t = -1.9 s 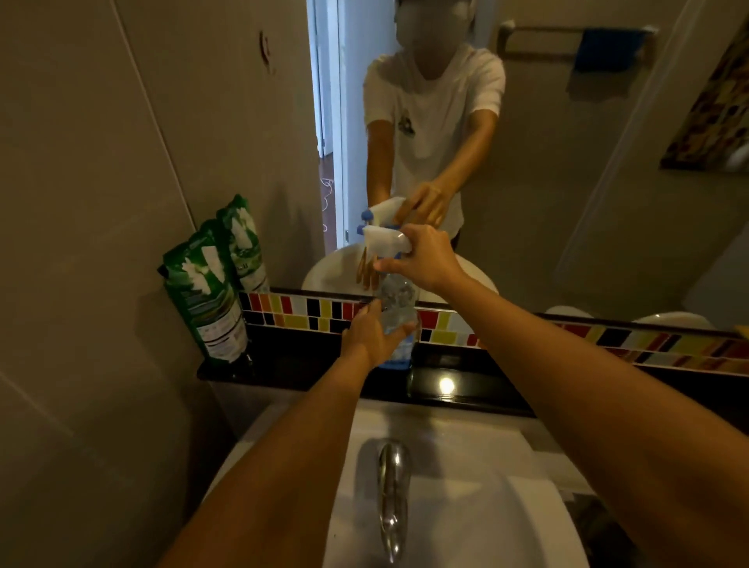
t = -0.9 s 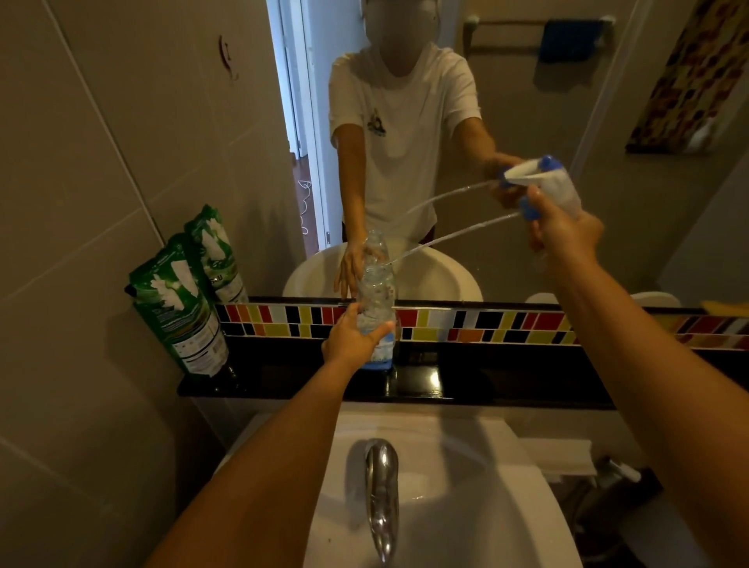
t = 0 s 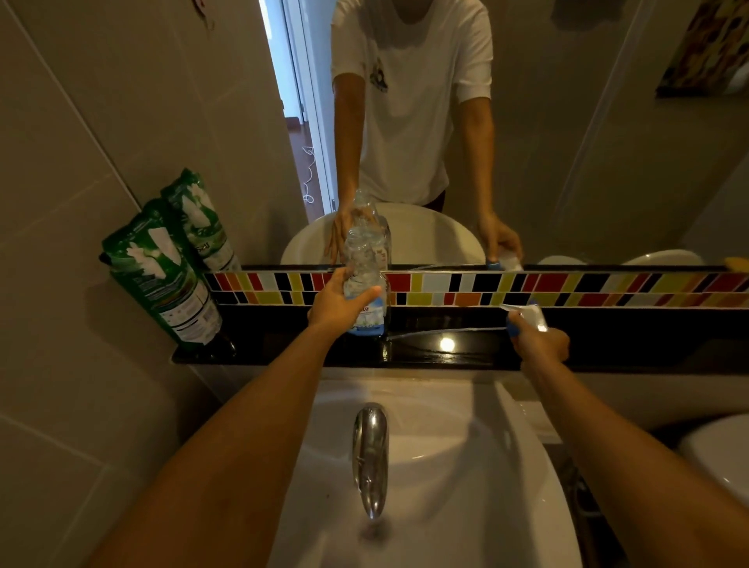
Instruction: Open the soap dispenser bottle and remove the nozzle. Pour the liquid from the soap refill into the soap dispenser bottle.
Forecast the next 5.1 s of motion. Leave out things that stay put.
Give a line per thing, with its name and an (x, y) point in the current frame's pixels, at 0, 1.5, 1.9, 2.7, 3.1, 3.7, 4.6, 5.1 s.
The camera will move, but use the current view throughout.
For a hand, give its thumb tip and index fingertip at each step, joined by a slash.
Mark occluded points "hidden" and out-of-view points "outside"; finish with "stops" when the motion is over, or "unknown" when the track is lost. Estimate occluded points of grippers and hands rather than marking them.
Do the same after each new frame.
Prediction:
white and blue spray nozzle: (528, 319) (515, 330) (515, 330) (515, 330) (515, 330) (515, 330) hidden hidden
green soap refill pouch: (164, 281) (164, 281) (156, 274) (201, 296) (227, 295) (310, 266) (432, 289) (430, 281)
left hand: (379, 288)/(356, 272) (282, 276)/(262, 266) (155, 304)/(130, 299) (167, 299)/(168, 301) (194, 315)/(195, 314) (248, 291)/(253, 271) (426, 306)/(380, 264) (430, 285)/(376, 253)
right hand: (510, 314)/(532, 328) (377, 287)/(381, 297) (211, 267)/(199, 253) (185, 238)/(187, 229) (234, 267)/(230, 259) (348, 212)/(326, 234) (447, 229)/(453, 193) (416, 230)/(421, 196)

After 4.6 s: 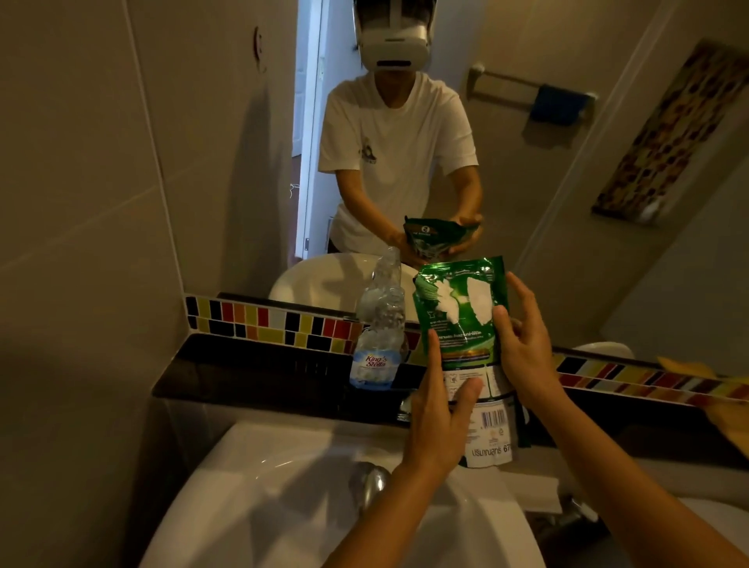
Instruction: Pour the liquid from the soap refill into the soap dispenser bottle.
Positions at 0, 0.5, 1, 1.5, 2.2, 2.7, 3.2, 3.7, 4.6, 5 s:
green soap refill pouch: (470, 357) (466, 348) (472, 349) (474, 345) (483, 341) (484, 340) (486, 339) (488, 338) (494, 334) (497, 334)
left hand: (482, 376)/(432, 328) (478, 355)/(427, 316) (482, 354)/(428, 320) (481, 345)/(427, 317) (485, 336)/(429, 312) (485, 332)/(430, 308) (485, 328)/(432, 305) (487, 326)/(434, 304) (493, 322)/(438, 300) (494, 321)/(438, 299)
right hand: (495, 306)/(502, 276) (469, 303)/(471, 272) (469, 303)/(463, 276) (461, 296)/(454, 274) (463, 288)/(455, 270) (462, 285)/(455, 266) (463, 280)/(455, 263) (464, 278)/(458, 260) (468, 274)/(462, 256) (471, 273)/(463, 257)

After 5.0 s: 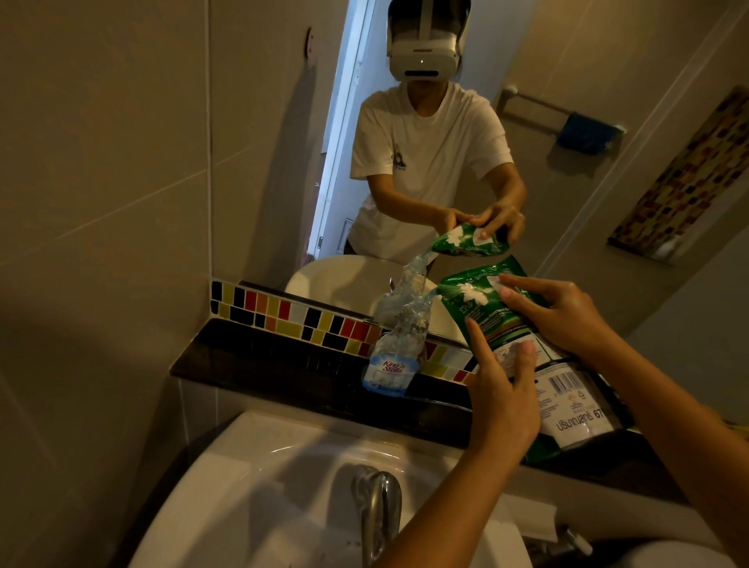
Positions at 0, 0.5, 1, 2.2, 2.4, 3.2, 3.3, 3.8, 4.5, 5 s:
green soap refill pouch: (528, 354) (532, 351) (535, 349) (539, 346) (539, 346) (544, 344) stops
left hand: (527, 340)/(469, 312) (531, 335)/(471, 309) (534, 333)/(474, 308) (539, 330)/(478, 304) (540, 330)/(479, 305) (543, 326)/(483, 303) stops
right hand: (505, 290)/(497, 273) (508, 286)/(500, 270) (510, 284)/(502, 269) (511, 279)/(503, 265) (512, 279)/(503, 265) (515, 277)/(505, 262) stops

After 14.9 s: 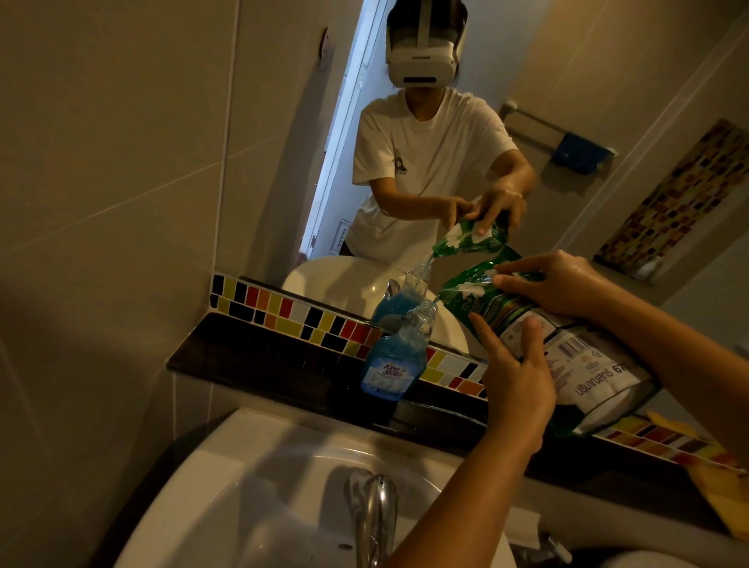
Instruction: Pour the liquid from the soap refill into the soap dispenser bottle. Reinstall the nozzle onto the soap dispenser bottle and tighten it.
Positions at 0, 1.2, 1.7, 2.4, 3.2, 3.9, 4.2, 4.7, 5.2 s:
green soap refill pouch: (543, 336) (541, 335) (539, 335) (506, 377) (438, 386) (258, 298) (249, 290) stops
left hand: (533, 318)/(473, 306) (542, 312)/(474, 302) (536, 313)/(471, 302) (515, 363)/(458, 327) (435, 404)/(385, 329) (241, 322)/(217, 289) (228, 320)/(205, 288) (361, 347)/(348, 314) (424, 359)/(397, 328)
right hand: (494, 275)/(489, 266) (490, 272)/(488, 265) (489, 271)/(486, 263) (495, 316)/(488, 300) (476, 362)/(513, 325) (297, 288)/(292, 281) (288, 288)/(293, 272) (443, 405)/(441, 393) (500, 450)/(504, 421)

